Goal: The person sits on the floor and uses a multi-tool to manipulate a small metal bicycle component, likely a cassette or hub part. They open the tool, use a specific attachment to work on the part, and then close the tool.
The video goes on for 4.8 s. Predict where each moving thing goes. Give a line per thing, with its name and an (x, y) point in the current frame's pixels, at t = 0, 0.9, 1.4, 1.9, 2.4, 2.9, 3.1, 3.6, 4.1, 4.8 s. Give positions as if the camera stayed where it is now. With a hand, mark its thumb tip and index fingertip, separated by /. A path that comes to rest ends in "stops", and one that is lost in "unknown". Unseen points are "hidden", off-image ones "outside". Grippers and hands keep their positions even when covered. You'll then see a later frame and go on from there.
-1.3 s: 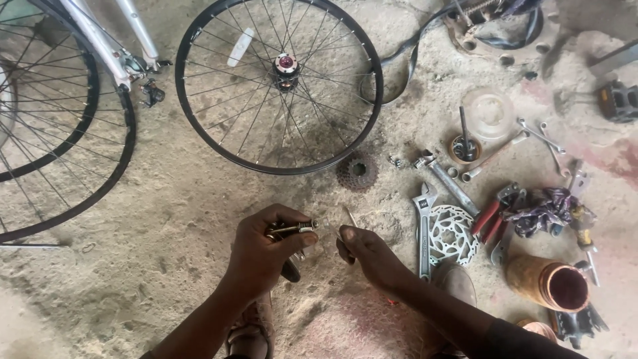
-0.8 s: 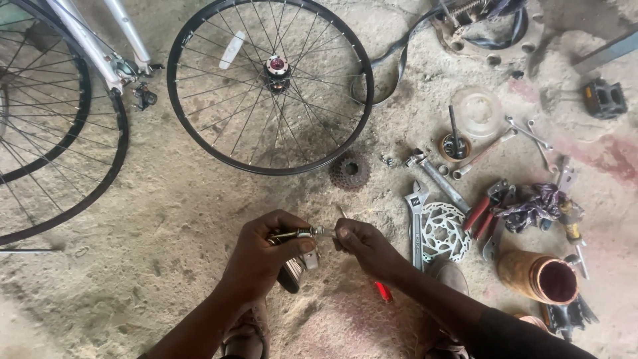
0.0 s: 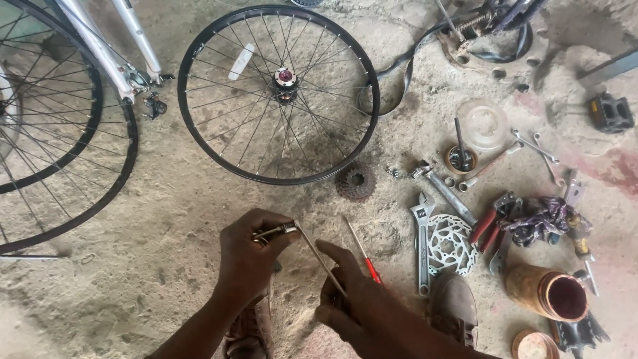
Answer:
folding bicycle multi-tool: (275, 235) (307, 270) (281, 238) (314, 290) (311, 284) (279, 229) (283, 234) (301, 260) (318, 289) (312, 293)
small silver spanner: (323, 263) (341, 252) (330, 269) (369, 235) (343, 248) (324, 261) (336, 263) (357, 257) (374, 245) (352, 260)
left hand: (295, 237)/(289, 225) (331, 277)/(324, 265) (303, 243)/(295, 230) (337, 300)/(330, 283) (307, 269)/(305, 254) (300, 228)/(292, 218) (306, 239)/(299, 227) (327, 273)/(317, 261) (346, 309)/(335, 289) (324, 280)/(323, 264)
right hand: (322, 316)/(319, 247) (351, 227)/(343, 245) (335, 313)/(323, 274) (379, 187)/(370, 209) (364, 225)/(366, 251) (330, 327)/(321, 264) (352, 307)/(341, 312) (397, 259)/(382, 290) (407, 193)/(388, 217) (359, 267)/(361, 270)

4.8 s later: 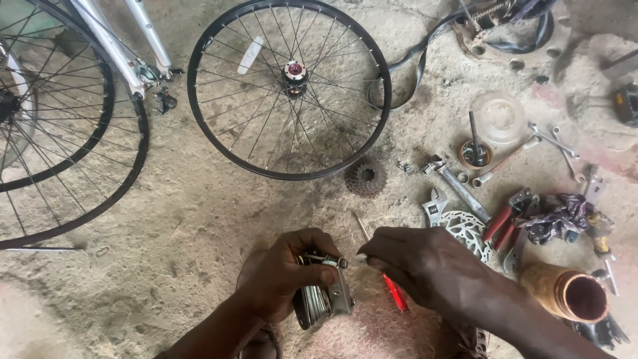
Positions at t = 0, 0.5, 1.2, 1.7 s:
folding bicycle multi-tool: (321, 289) (325, 309) (320, 261) (325, 268)
small silver spanner: (362, 257) (354, 280) (352, 256) (362, 241)
left hand: (334, 276)/(332, 261) (339, 292)/(343, 279) (345, 271)/(335, 257) (347, 264)/(342, 253)
right hand: (369, 264)/(371, 267) (360, 277)/(372, 281) (359, 254)/(352, 277) (344, 274)/(354, 254)

